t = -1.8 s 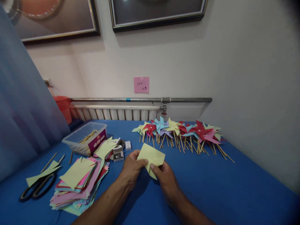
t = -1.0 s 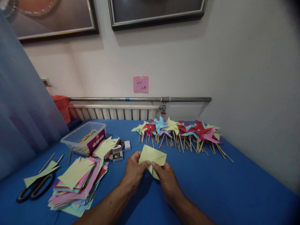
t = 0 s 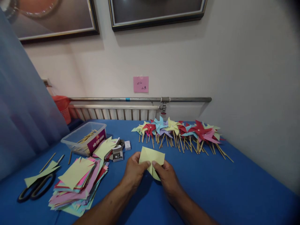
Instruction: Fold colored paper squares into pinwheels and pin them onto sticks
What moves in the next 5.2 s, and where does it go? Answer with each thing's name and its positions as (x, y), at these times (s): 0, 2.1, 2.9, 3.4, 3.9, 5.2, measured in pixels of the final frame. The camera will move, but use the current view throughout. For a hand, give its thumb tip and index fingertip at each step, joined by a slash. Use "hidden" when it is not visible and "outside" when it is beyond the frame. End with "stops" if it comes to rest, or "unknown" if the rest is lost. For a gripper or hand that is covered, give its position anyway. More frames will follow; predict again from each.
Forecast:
left hand: (151, 162)/(149, 156) (151, 164)/(153, 162) (144, 155)/(146, 155) (153, 167)/(151, 158) (148, 158)/(147, 154) (149, 161)/(146, 154)
right hand: (151, 159)/(149, 157) (152, 160)/(150, 161) (153, 159)/(150, 156) (149, 164)/(146, 161) (150, 165)/(146, 162) (149, 162)/(149, 159)

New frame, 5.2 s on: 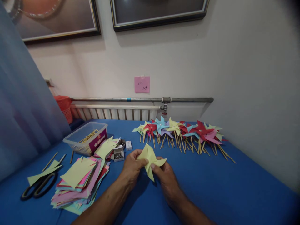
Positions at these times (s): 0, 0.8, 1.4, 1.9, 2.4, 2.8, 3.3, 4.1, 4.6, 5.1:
yellow paper pinwheel: (151, 161) (153, 163) (157, 164) (156, 165) (156, 165) (156, 164) (156, 163) (153, 165) stops
left hand: (150, 161)/(148, 155) (147, 156)/(146, 158) (150, 163)/(154, 168) (149, 163)/(151, 168) (150, 163)/(151, 167) (148, 163)/(150, 165) (145, 159)/(150, 160) (155, 167)/(152, 162) stops

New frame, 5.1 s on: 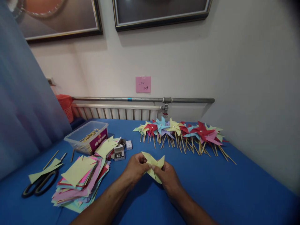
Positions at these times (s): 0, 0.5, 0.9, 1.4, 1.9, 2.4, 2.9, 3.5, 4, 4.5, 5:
yellow paper pinwheel: (153, 165) (152, 165) (151, 166) (151, 167) (150, 168) (152, 164) (158, 160) (153, 164) stops
left hand: (153, 167)/(152, 162) (152, 164)/(148, 161) (153, 165)/(149, 161) (148, 161)/(147, 155) (142, 153)/(140, 152) (143, 153)/(141, 153) (152, 163)/(151, 167) (143, 150)/(142, 152) (148, 159)/(145, 159) (118, 153)/(120, 155) (118, 156)/(119, 158)

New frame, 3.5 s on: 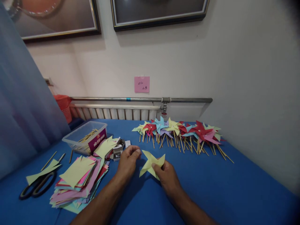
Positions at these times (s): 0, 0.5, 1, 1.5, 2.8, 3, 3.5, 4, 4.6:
left hand: (142, 150)/(141, 151) (147, 159)/(144, 159) (117, 153)/(119, 155) (117, 156)/(118, 157) stops

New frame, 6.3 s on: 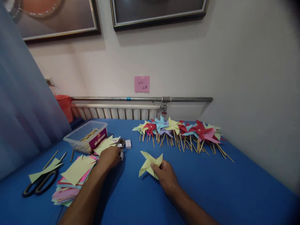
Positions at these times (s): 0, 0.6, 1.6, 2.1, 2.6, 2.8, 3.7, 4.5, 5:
left hand: (117, 156)/(118, 157) (119, 153)/(120, 155) (119, 149)/(120, 152) (124, 150)/(127, 151) (128, 155)/(129, 159) (127, 155)/(128, 157) (126, 160)/(128, 161) (129, 157)/(130, 160) (127, 160)/(127, 161)

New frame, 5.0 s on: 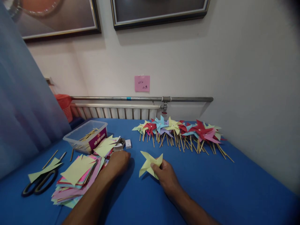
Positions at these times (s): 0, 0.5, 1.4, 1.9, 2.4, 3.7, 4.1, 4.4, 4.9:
yellow paper pinwheel: (151, 164) (151, 163) (151, 163) (151, 163) (151, 163) (157, 159) (155, 161) stops
small metal pin: hidden hidden hidden hidden (135, 159) (149, 161) (148, 162) hidden hidden
left hand: (127, 160)/(127, 161) (129, 163)/(129, 167) (128, 162)/(130, 164) (128, 163)/(131, 166) (132, 158)/(133, 162) (150, 162)/(151, 164) (151, 163)/(151, 167) (149, 162)/(150, 166) (149, 161)/(149, 165)

